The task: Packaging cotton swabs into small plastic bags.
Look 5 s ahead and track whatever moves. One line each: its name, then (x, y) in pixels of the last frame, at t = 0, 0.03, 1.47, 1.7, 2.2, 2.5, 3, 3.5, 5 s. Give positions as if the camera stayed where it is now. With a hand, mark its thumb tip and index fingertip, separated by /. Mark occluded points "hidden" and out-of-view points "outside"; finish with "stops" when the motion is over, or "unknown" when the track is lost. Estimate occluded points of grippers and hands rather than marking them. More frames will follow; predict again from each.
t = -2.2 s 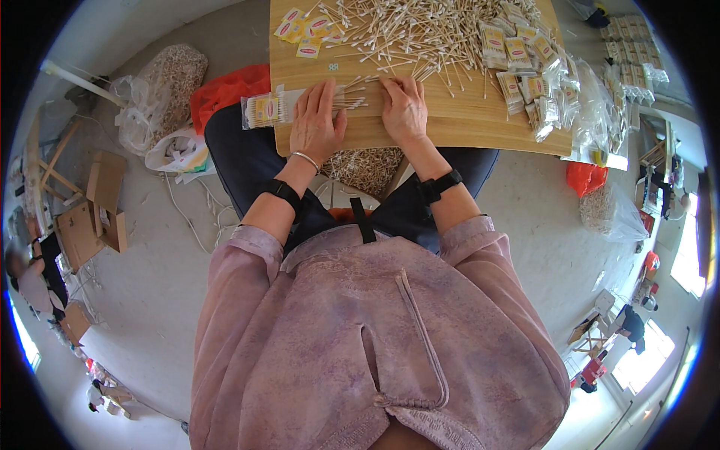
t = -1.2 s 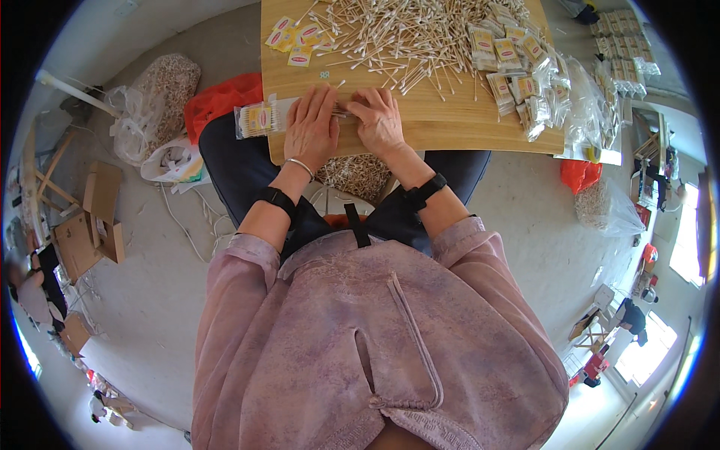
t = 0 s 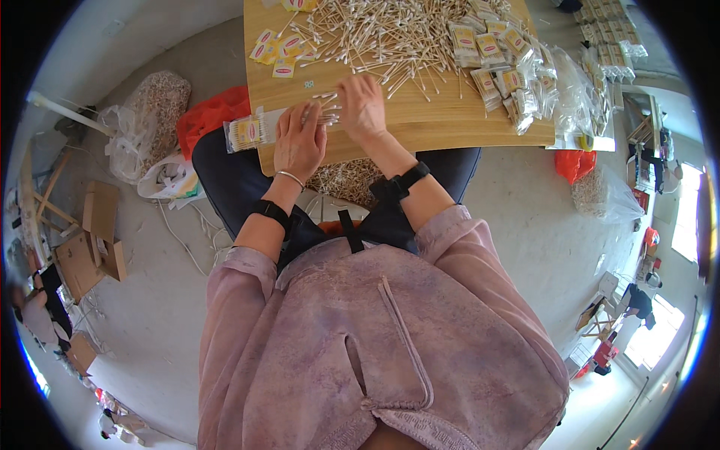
bunch of cotton swabs: (323, 115) (324, 115) (324, 117) (325, 113) (325, 114) (323, 111) (322, 112) (324, 113) (306, 114)
left hand: (320, 129)/(318, 106) (319, 129)/(317, 105) (321, 127)/(316, 105) (321, 124)/(317, 102) (321, 125)/(316, 102) (321, 123)/(315, 99) (325, 125)/(319, 106) (323, 122)/(315, 96) (297, 122)/(288, 92)
right hand: (339, 94)/(339, 90) (347, 92)/(347, 88) (357, 93)/(354, 86) (352, 84)/(349, 79) (351, 123)/(354, 119) (346, 151)/(348, 146) (326, 90)/(326, 81) (358, 91)/(352, 78) (312, 135)/(320, 91)

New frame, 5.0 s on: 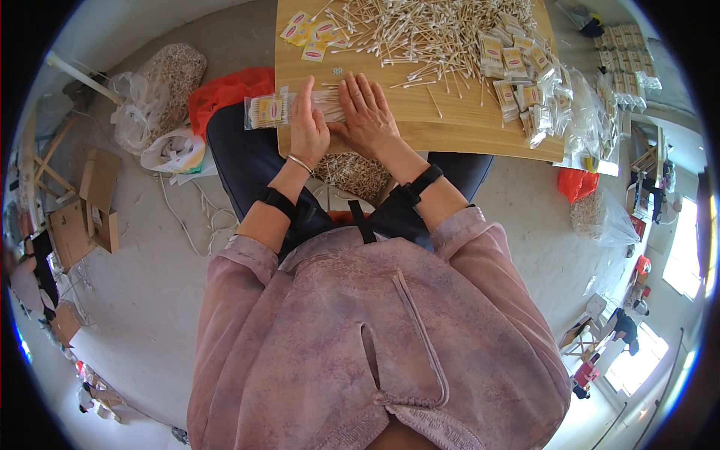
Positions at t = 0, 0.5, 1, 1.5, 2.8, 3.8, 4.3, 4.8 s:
left hand: (318, 112)/(314, 80) (315, 102)/(311, 80) (310, 97)/(311, 77) (318, 101)/(321, 82) (316, 99)/(319, 78) (310, 90)/(316, 72) (314, 91)/(321, 74) (295, 87)/(310, 71)
right hand: (331, 126)/(344, 84) (336, 139)/(345, 93) (333, 127)/(353, 81) (327, 137)/(341, 93) (326, 125)/(342, 83) (346, 105)/(338, 78) (345, 99)/(341, 78) (346, 123)/(346, 118)

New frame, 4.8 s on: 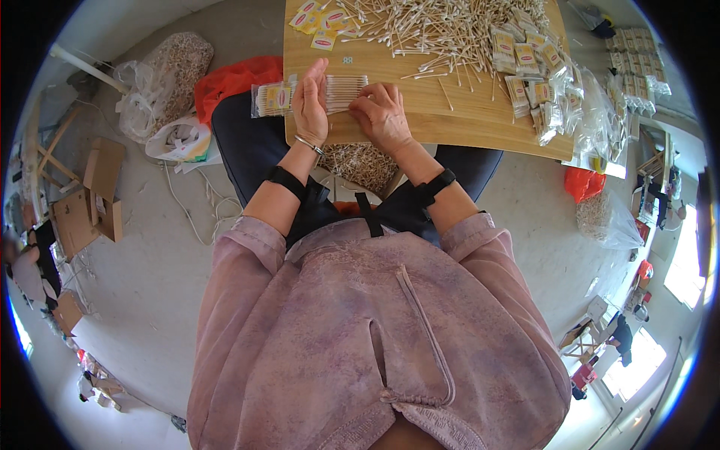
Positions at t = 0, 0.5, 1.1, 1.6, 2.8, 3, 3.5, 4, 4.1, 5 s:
left hand: (303, 75)/(319, 60) (304, 74)/(319, 59) (311, 80)/(324, 64) (307, 80)/(316, 62) (312, 79)/(327, 65) (313, 79)/(330, 66) (341, 105)/(341, 90) (345, 124)/(344, 107) (345, 125)/(345, 108) (350, 120)/(341, 97)
right hand: (355, 114)/(355, 108) (395, 95)/(397, 79) (366, 80)/(371, 59) (350, 76)/(349, 62) (372, 86)/(376, 62) (342, 116)/(360, 73) (341, 119)/(354, 77) (345, 122)/(353, 76) stops

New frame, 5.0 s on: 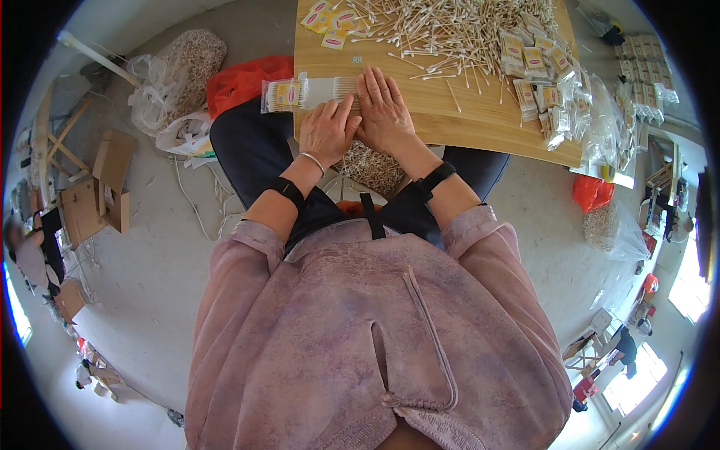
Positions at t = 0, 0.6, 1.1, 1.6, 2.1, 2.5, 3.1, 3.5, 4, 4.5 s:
bunch of cotton swabs: (351, 91) (350, 88) (351, 88) (353, 88) (354, 92) (353, 93) (348, 91) (342, 97) stops
left hand: (358, 119)/(350, 96) (360, 114)/(351, 92) (359, 110)/(350, 87) (357, 106)/(350, 82) (357, 105)/(351, 78) (357, 105)/(351, 81) (345, 92)/(334, 65) (332, 87)/(335, 65) (327, 84)/(334, 68) (321, 83)/(327, 70)
right hand: (355, 117)/(363, 76) (355, 115)/(362, 78) (355, 112)/(363, 77) (354, 113)/(362, 77) (348, 118)/(362, 77) (347, 120)/(363, 78) (348, 115)/(363, 81) (339, 119)/(360, 81) (335, 119)/(356, 81) unknown

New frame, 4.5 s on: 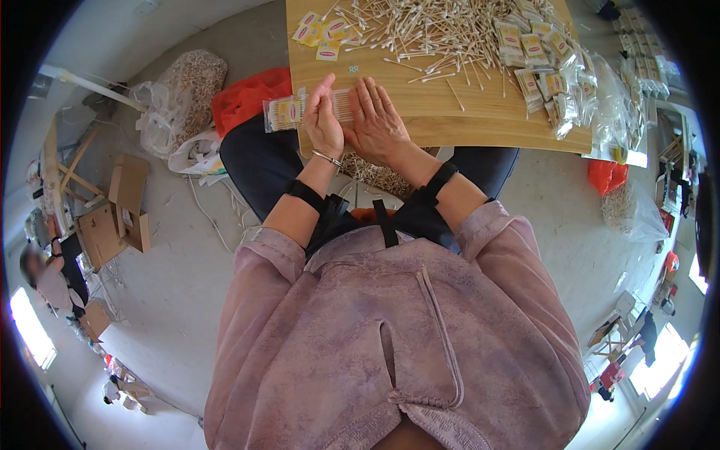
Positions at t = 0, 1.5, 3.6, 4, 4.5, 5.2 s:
bunch of cotton swabs: (342, 107) (319, 109) (303, 112) hidden hidden hidden
small clear bag with yellow label: (285, 114) (294, 112) (295, 112) (290, 100) (289, 111) (289, 111)
small bunch of cotton swabs: hidden hidden hidden hidden (441, 68) (391, 70)
left hand: (323, 94)/(328, 80) (279, 98)/(288, 95) (282, 99)/(293, 94) (277, 94)/(286, 88) (354, 105)/(351, 85) (358, 106)/(363, 91)

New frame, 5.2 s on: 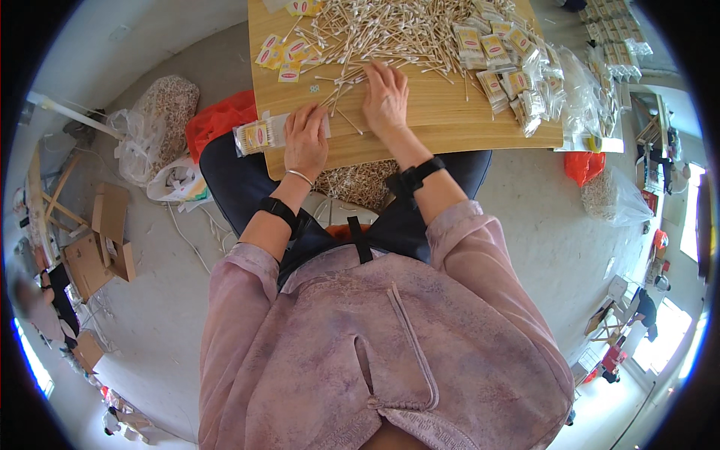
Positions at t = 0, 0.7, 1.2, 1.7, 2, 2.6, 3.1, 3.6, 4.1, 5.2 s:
small bunch of cotton swabs: (351, 85) (342, 99) (328, 101) (322, 105) (320, 107) (327, 111) (322, 108) (324, 113) (337, 125) (332, 124)
single wooden cotton swab: (350, 121) (350, 121) (350, 121) (350, 121) (350, 121) (350, 121) (350, 121) (372, 125) hidden hidden
left hand: (322, 125)/(325, 110) (308, 127)/(292, 99) (308, 125)/(292, 98) (321, 124)/(320, 115) (322, 124)/(322, 117) (329, 120)/(324, 106) (321, 117)/(321, 104) (318, 120)/(319, 116) (335, 132)/(335, 118) (337, 133)/(323, 104)
right hand: (366, 90)/(363, 72) (355, 104)/(356, 96) (345, 105)/(343, 95) (339, 91)/(337, 89) (337, 95)/(335, 90) (358, 130)/(354, 126) (365, 170)/(354, 168) (379, 127)/(377, 123) (370, 119)/(365, 100) (355, 102)/(356, 97)

